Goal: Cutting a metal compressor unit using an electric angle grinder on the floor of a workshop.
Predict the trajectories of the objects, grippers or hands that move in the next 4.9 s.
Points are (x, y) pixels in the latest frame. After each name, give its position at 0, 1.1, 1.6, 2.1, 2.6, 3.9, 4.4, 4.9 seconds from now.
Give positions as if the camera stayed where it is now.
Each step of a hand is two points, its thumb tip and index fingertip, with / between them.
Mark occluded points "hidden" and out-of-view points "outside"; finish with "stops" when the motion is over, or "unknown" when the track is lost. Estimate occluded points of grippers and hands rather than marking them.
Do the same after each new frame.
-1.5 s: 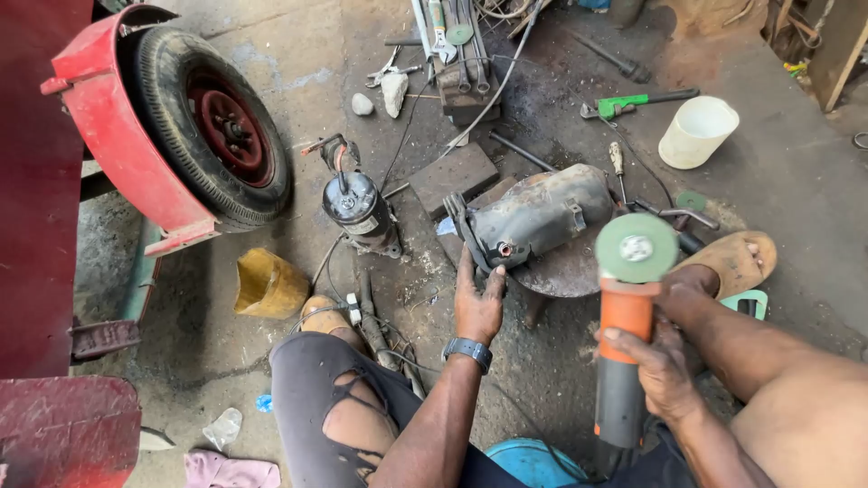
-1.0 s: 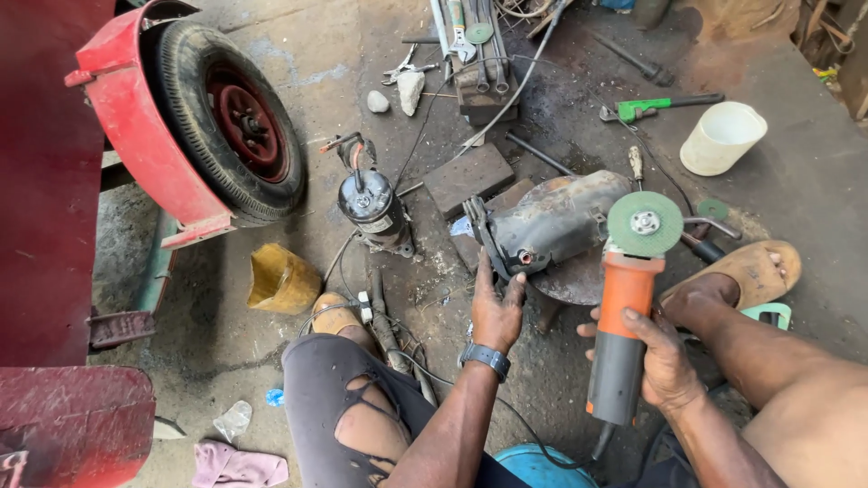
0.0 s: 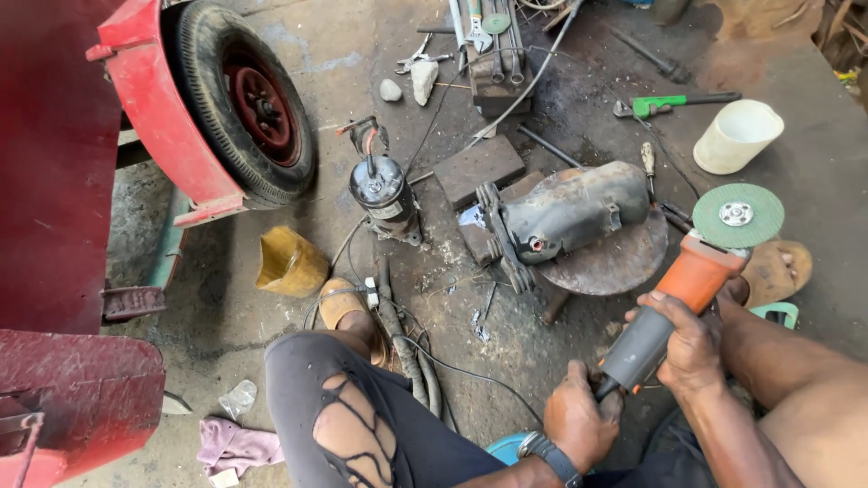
orange angle grinder: (689, 287) (638, 310) (634, 304) (633, 304) (632, 295) hidden (722, 190) (669, 296)
left hand: (616, 393)/(595, 382) (497, 182)/(474, 181) (496, 185)/(477, 179) (498, 186)/(478, 179) (496, 185)/(477, 177) (493, 187)/(473, 181) (488, 182)/(474, 182) (495, 199)/(466, 194)
right hand: (654, 295)/(656, 297) (611, 325)/(653, 290) (606, 319)/(645, 281) (605, 319)/(641, 277) (609, 310)/(643, 267) unknown

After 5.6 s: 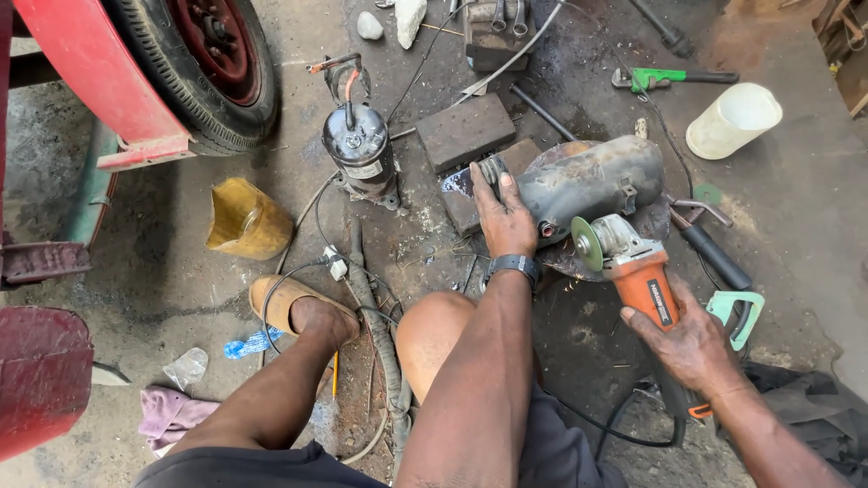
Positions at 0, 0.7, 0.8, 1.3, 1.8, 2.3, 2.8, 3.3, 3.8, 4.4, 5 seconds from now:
orange angle grinder: (648, 296) (649, 284) (647, 277) (660, 269) (649, 282) (647, 264) (644, 248) (642, 248) (642, 240) (644, 252) (647, 262)
right hand: (630, 311)/(667, 273) (628, 303)/(661, 264) (627, 297)/(655, 258) (639, 286)/(670, 246) (631, 300)/(671, 257) (628, 282)/(664, 233) (624, 265)/(667, 219) (623, 267)/(665, 222) (621, 261)/(660, 217) (625, 273)/(670, 226) (627, 282)/(666, 234)

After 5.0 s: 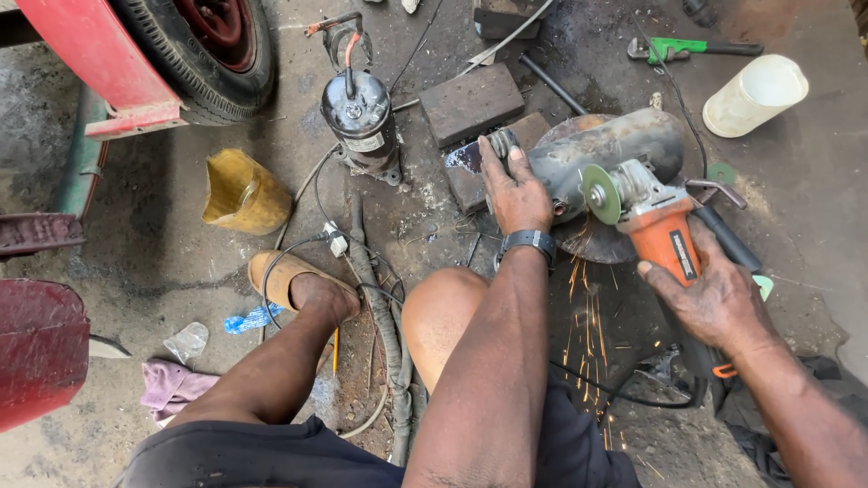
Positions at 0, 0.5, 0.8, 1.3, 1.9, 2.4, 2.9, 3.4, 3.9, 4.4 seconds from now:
right hand: (646, 267)/(688, 217) (647, 277)/(686, 230) (641, 251)/(684, 198) (645, 258)/(678, 210) (646, 264)/(688, 214) (646, 265)/(688, 208) (645, 262)/(690, 204) (644, 260)/(678, 208) (644, 259)/(685, 203) (641, 257)/(683, 202)

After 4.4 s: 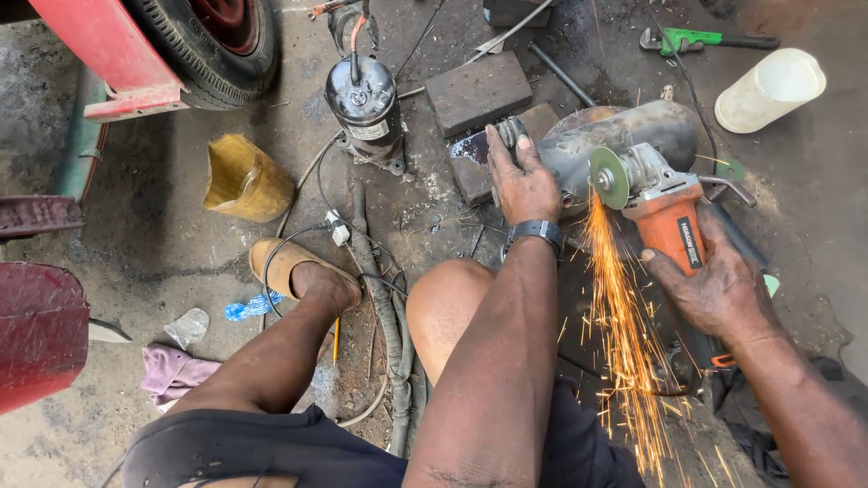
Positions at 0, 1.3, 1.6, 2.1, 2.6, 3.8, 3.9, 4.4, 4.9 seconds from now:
orange angle grinder: (673, 236) (674, 251) (671, 239) (674, 249) (672, 249) (665, 274) (664, 275) (663, 266) (668, 252)
right hand: (650, 255)/(695, 199) (653, 270)/(696, 220) (650, 258)/(690, 208) (652, 269)/(691, 220) (649, 268)/(691, 220) (645, 291)/(687, 248) (645, 292)/(685, 248) (643, 284)/(680, 239) (647, 271)/(693, 224)

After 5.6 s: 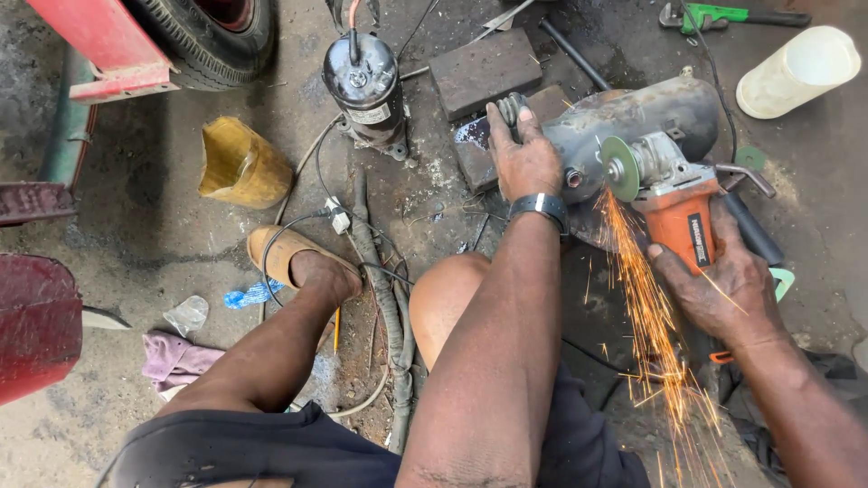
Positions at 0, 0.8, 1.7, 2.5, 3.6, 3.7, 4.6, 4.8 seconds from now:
orange angle grinder: (681, 232) (681, 241) (677, 249) (670, 261) (672, 241) (670, 245) (688, 280) (712, 286)
grey metal compressor shell: (623, 134) (623, 134) (624, 132) (621, 128) (624, 128) (624, 129) (628, 139) (638, 153)
left hand: (521, 110)/(486, 103) (523, 109)/(486, 104) (525, 113)/(488, 104) (517, 104)/(485, 104) (521, 109)/(486, 106) (521, 110)/(487, 106) (531, 120)/(491, 123) (554, 136)/(506, 137)
right hand: (657, 250)/(713, 195) (658, 260)/(712, 207) (655, 268)/(704, 224) (649, 278)/(688, 237) (646, 260)/(687, 220) (646, 261)/(685, 231) (667, 297)/(713, 257) (689, 304)/(737, 258)

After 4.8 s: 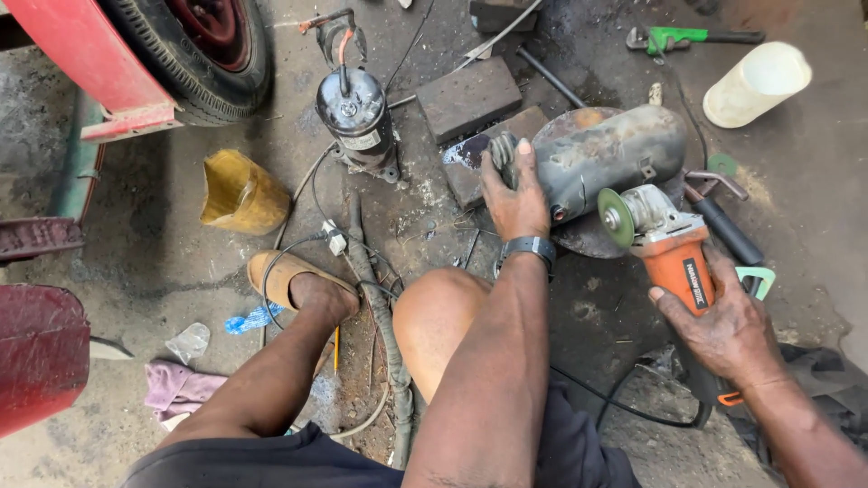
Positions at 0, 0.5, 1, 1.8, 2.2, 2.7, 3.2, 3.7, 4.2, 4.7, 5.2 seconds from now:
orange angle grinder: (679, 277) (686, 270) (694, 282) (680, 292) (678, 280) (680, 260) (681, 278) (675, 239) (681, 257) (675, 240) (679, 267)
grey metal compressor shell: (599, 159) (602, 163) (611, 173) stops
left hand: (522, 146)/(482, 151) (521, 130)/(474, 143) (523, 159)/(528, 170) (529, 171)/(532, 181) stops
right hand: (659, 294)/(701, 251) (665, 291)/(705, 242) (674, 304)/(713, 253) (662, 314)/(696, 262) (659, 301)/(695, 250) (658, 280)/(702, 232) (659, 297)/(709, 250) (653, 261)/(693, 212) (656, 276)/(711, 231) (653, 262)/(699, 216) (656, 287)/(706, 245)

